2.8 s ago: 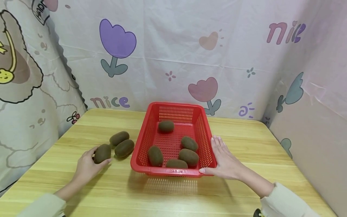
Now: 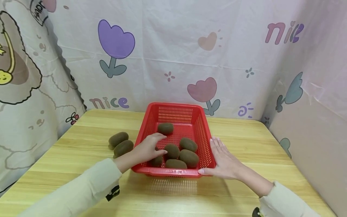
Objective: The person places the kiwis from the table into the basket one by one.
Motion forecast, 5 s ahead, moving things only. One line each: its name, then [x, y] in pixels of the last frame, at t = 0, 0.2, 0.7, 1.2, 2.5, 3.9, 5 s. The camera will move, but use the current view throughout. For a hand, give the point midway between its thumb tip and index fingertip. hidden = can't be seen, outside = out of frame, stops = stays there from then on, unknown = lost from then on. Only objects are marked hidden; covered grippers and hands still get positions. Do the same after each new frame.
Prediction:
brown kiwi: [124, 148] [124, 148] [124, 148] [123, 149] [123, 148] [139, 127] [159, 141]
left hand: [163, 145] [153, 140] [126, 142] [118, 150] [117, 149] [133, 128] [157, 137]

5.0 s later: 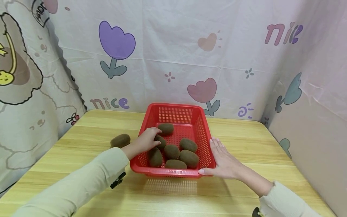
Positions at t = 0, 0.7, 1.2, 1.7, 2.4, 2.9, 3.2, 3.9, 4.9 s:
brown kiwi: [120, 141] [120, 141] [120, 141] [121, 141] [120, 142] [120, 141] [121, 139] [126, 130] [147, 122]
left hand: [158, 137] [143, 125] [127, 128] [117, 138] [114, 142] [114, 142] [114, 140] [118, 131] [142, 123]

